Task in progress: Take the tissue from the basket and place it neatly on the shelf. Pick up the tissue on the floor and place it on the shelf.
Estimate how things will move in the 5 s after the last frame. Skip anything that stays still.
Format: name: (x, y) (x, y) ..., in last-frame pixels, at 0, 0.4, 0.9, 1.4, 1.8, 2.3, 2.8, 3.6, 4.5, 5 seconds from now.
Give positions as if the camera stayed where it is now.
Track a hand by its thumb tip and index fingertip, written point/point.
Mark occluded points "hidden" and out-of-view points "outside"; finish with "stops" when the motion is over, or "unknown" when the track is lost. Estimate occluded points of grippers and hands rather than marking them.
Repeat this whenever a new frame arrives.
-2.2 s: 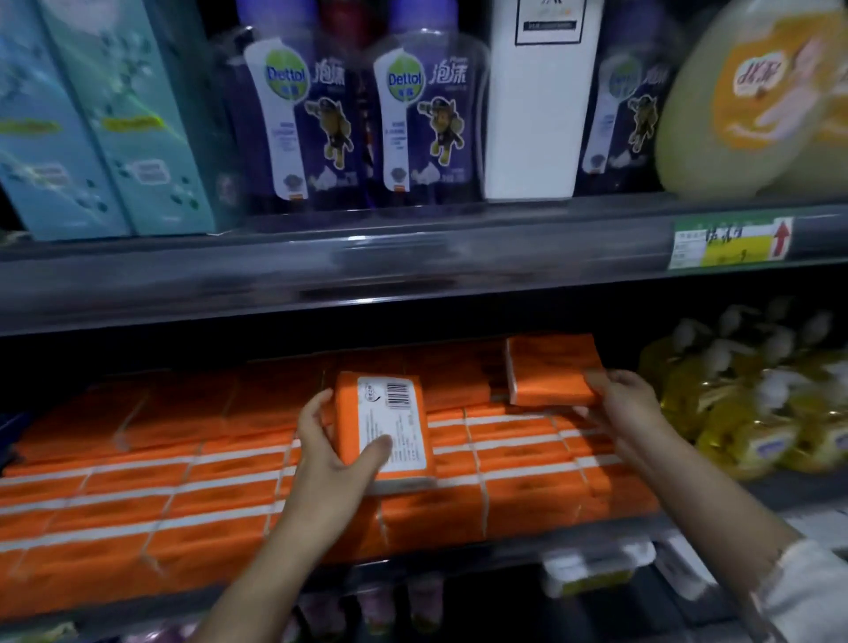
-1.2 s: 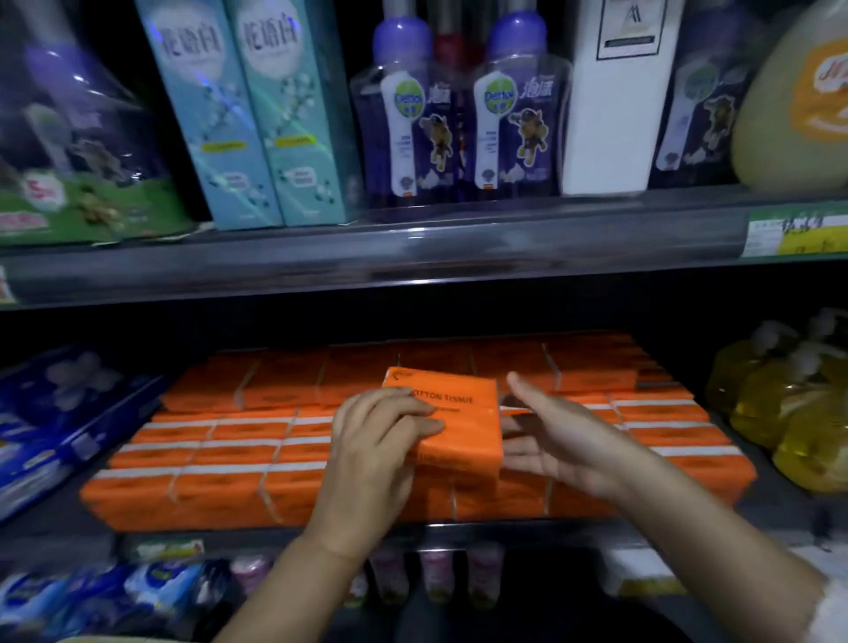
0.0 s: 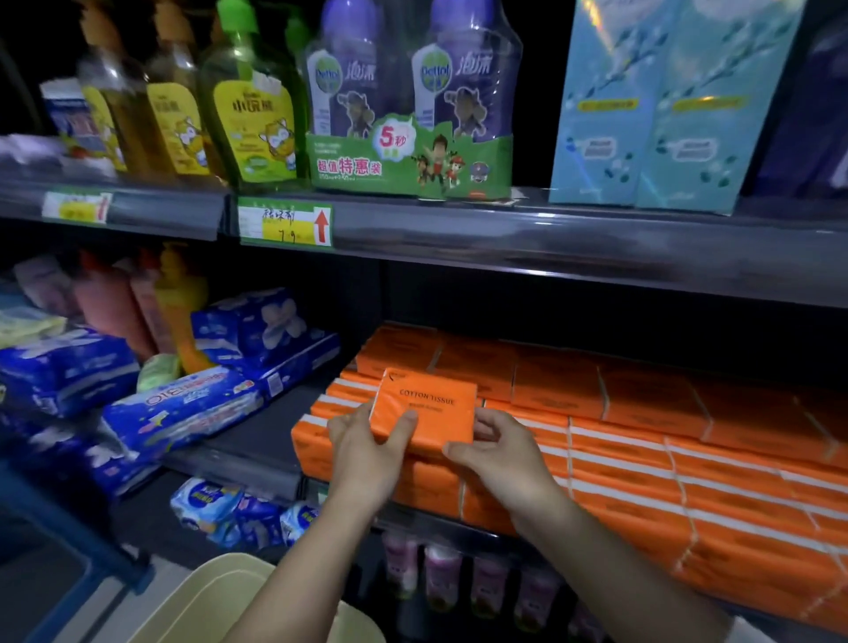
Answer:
orange tissue pack: (424, 408) (415, 405) (413, 400) stops
left hand: (406, 407)/(380, 398) (396, 398)/(373, 388) (400, 414)/(364, 385) (792, 642)/(749, 583) outside outside outside outside outside outside
right hand: (441, 446)/(455, 409) (428, 428)/(432, 407) (452, 428)/(467, 407) outside outside outside outside outside outside unknown

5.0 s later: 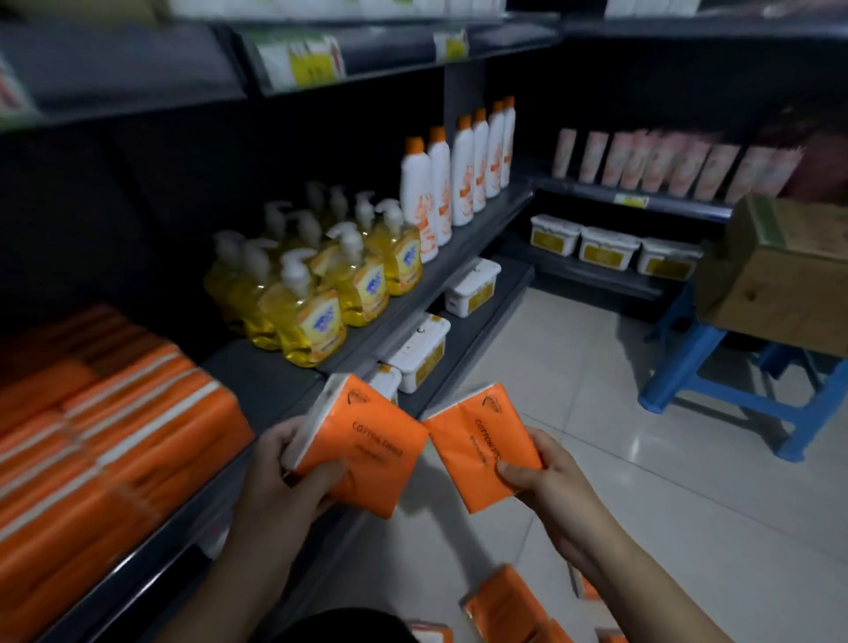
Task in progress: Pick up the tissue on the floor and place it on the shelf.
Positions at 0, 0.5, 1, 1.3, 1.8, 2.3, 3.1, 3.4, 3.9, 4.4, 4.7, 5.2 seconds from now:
orange tissue pack: (358, 443) outside hidden hidden hidden hidden hidden hidden hidden hidden hidden hidden
orange tissue pack: (482, 445) (158, 514) outside hidden hidden hidden hidden hidden hidden hidden hidden hidden
orange tissue pack: (505, 603) (505, 603) (505, 603) (505, 603) (505, 603) (505, 603) (505, 603) (505, 603) (505, 603) (495, 606) (492, 611) (449, 548)
left hand: (342, 463)/(327, 423) outside unknown
right hand: (498, 469)/(495, 432) (197, 525)/(202, 460) outside outside outside outside outside outside (491, 537)/(495, 503) (491, 600)/(520, 562) (497, 600)/(516, 579) (477, 531)/(480, 531)

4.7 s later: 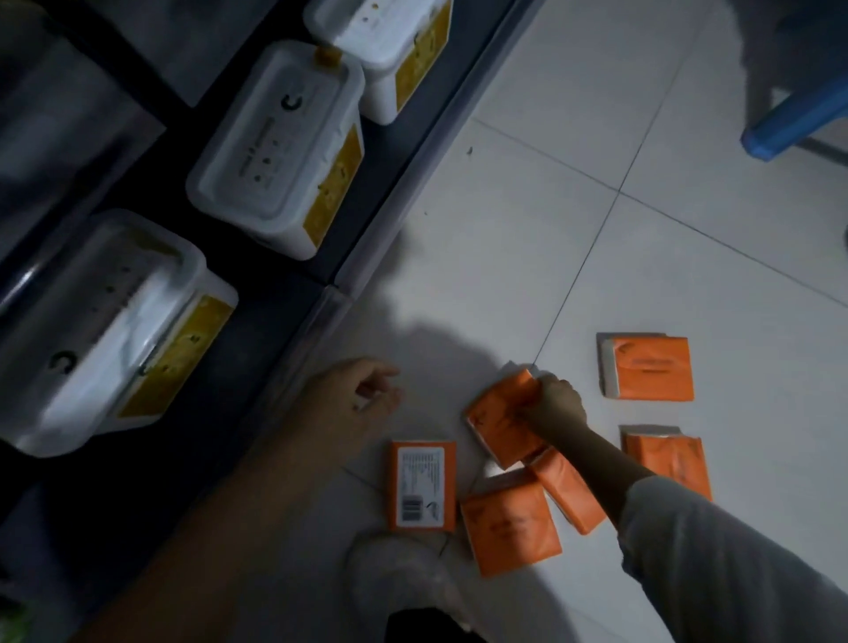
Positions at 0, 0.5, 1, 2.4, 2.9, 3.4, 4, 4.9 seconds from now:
orange tissue pack: (506, 418) (468, 386) (449, 384) hidden hidden hidden hidden hidden
left hand: (397, 392)/(400, 373) (453, 397)/(435, 376) (438, 394)/(414, 369) unknown
right hand: (514, 410)/(539, 384) (515, 365)/(513, 354) (557, 480)/(589, 452) unknown

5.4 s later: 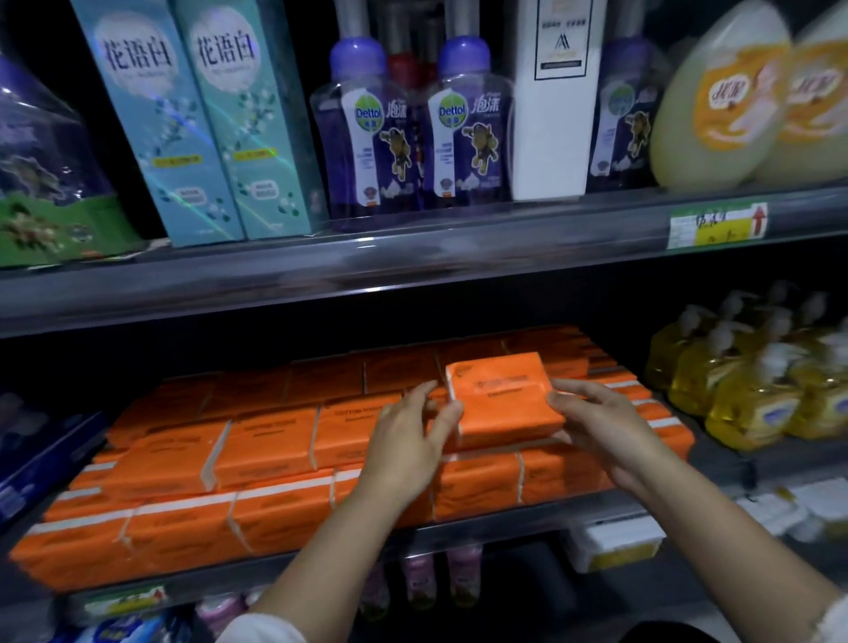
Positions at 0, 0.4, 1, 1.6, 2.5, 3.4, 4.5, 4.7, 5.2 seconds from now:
orange tissue pack: (504, 398) (540, 399) (528, 399) stops
orange tissue pack: hidden hidden hidden outside outside outside outside outside (576, 402)
orange tissue pack: hidden hidden hidden outside outside outside outside outside (610, 435)
left hand: (455, 400)/(436, 374) (430, 443)/(424, 406) (408, 440)/(419, 406) (748, 559)/(724, 532) outside outside (819, 603)/outside (847, 555)/outside (576, 440)/(541, 374)
right hand: (544, 398)/(543, 385) (576, 391)/(571, 389) (542, 402)/(562, 388) outside outside outside outside outside (613, 431)/(641, 392)

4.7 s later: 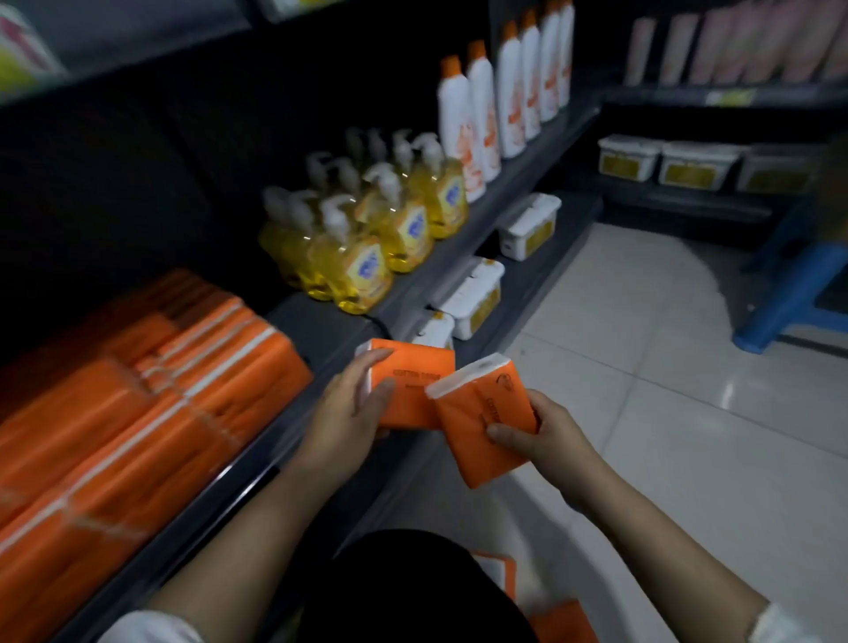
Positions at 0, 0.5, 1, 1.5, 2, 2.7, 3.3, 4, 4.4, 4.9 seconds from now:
orange tissue pack: (408, 382) hidden hidden hidden hidden outside outside outside outside outside
orange tissue pack: (484, 419) outside outside outside outside outside outside outside outside outside
left hand: (400, 375)/(400, 347) outside outside unknown
right hand: (483, 432)/(491, 405) outside/(25, 374) outside outside outside outside outside outside outside outside

